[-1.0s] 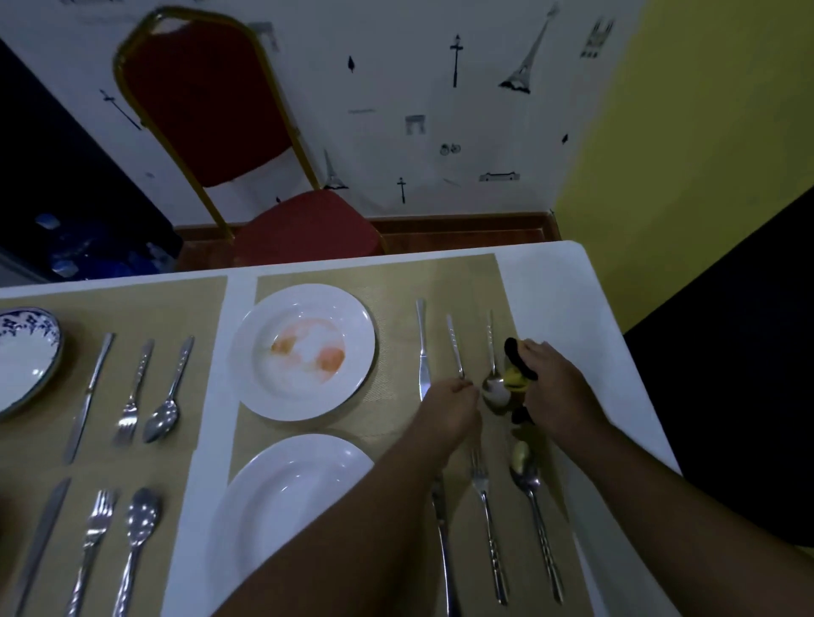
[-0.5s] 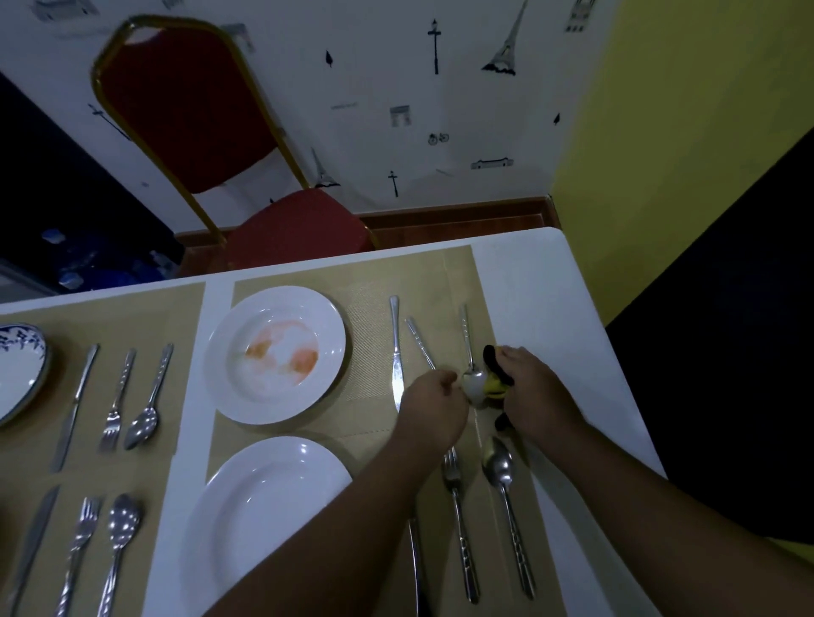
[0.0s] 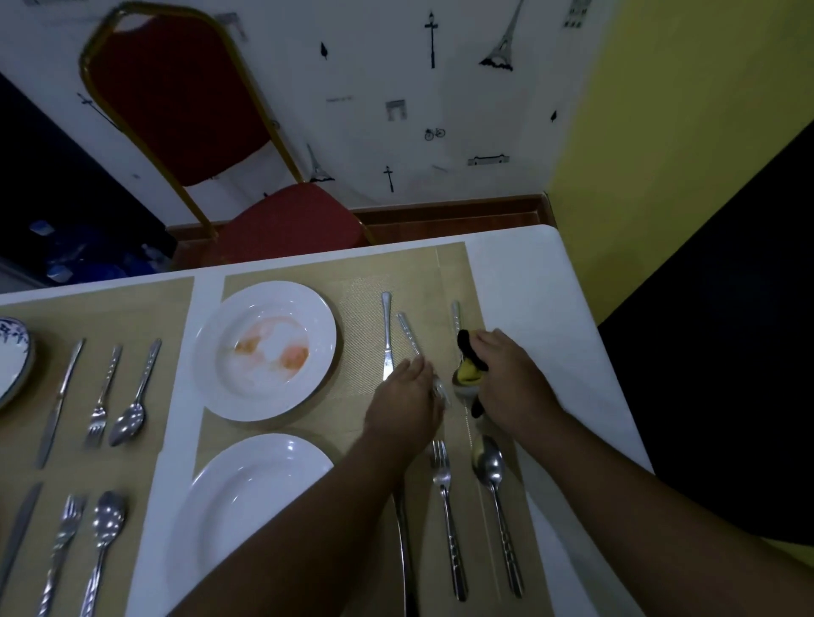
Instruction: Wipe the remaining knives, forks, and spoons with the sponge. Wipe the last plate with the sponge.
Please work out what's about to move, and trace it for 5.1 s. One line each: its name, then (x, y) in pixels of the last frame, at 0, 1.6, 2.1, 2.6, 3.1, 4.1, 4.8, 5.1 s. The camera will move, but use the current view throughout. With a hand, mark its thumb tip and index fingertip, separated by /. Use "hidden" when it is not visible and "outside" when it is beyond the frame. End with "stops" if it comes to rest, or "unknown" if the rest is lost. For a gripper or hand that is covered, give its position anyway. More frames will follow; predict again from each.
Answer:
yellow and black sponge: (469, 366) (247, 380) (240, 469) (164, 556) outside (227, 516) (241, 555) outside
white plate: (265, 350) (252, 349) (308, 476) (269, 502) (233, 503) (206, 485) (208, 480) (241, 502)
silver fork: (418, 354) (395, 366) stops
left hand: (441, 398)/(428, 372) (184, 388)/(198, 372) (178, 510)/(210, 491) (108, 544)/(147, 533) (77, 545)/(113, 534) (51, 563)/(79, 544) (60, 544)/(87, 527) (99, 550)/(135, 536)
right hand: (494, 379)/(468, 341) (276, 394)/(246, 353) (243, 472)/(225, 438) (181, 558)/(149, 503) outside/(113, 554) (228, 565)/(228, 450) (266, 562)/(211, 500) outside/(132, 560)

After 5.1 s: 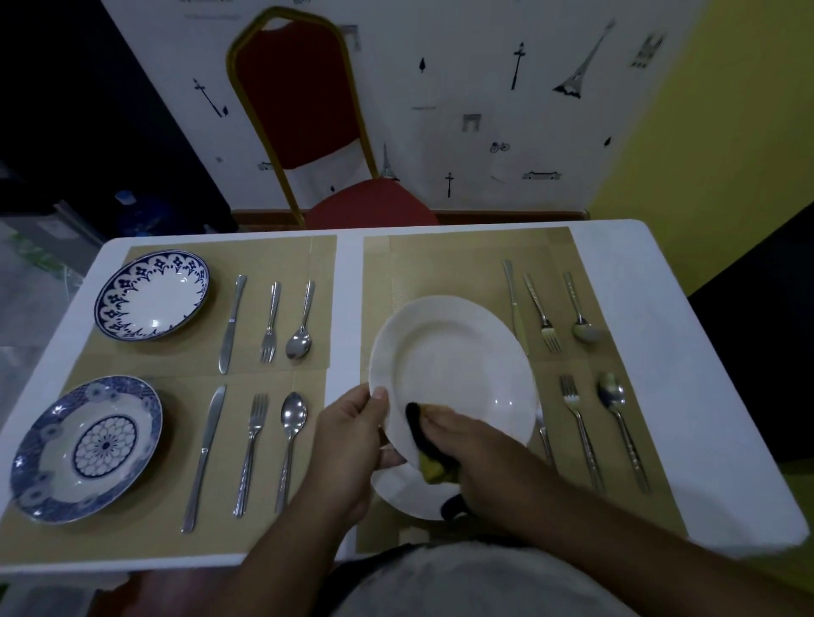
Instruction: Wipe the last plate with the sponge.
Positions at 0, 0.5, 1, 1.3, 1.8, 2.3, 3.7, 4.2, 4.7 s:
yellow and black sponge: (432, 459) (471, 335) (427, 438) (421, 449) (447, 444) (452, 458) (451, 316) (459, 320) (586, 361)
white plate: (453, 385) (467, 388) (452, 381) (456, 390) (433, 379) (429, 382) (414, 284) stops
left hand: (382, 392)/(404, 388) (385, 399)/(407, 387) (371, 393)/(393, 387) (373, 400)/(397, 396) (365, 397)/(386, 392) (352, 400)/(373, 393) (370, 303)/(379, 310) (388, 309)/(375, 301) (536, 349)/(517, 326)
right hand: (434, 480)/(406, 402) (471, 374)/(481, 289) (437, 472)/(396, 393) (429, 465)/(386, 396) (453, 453)/(438, 425) (475, 467)/(422, 415) (469, 336)/(449, 310) (480, 336)/(460, 314) (593, 378)/(580, 328)

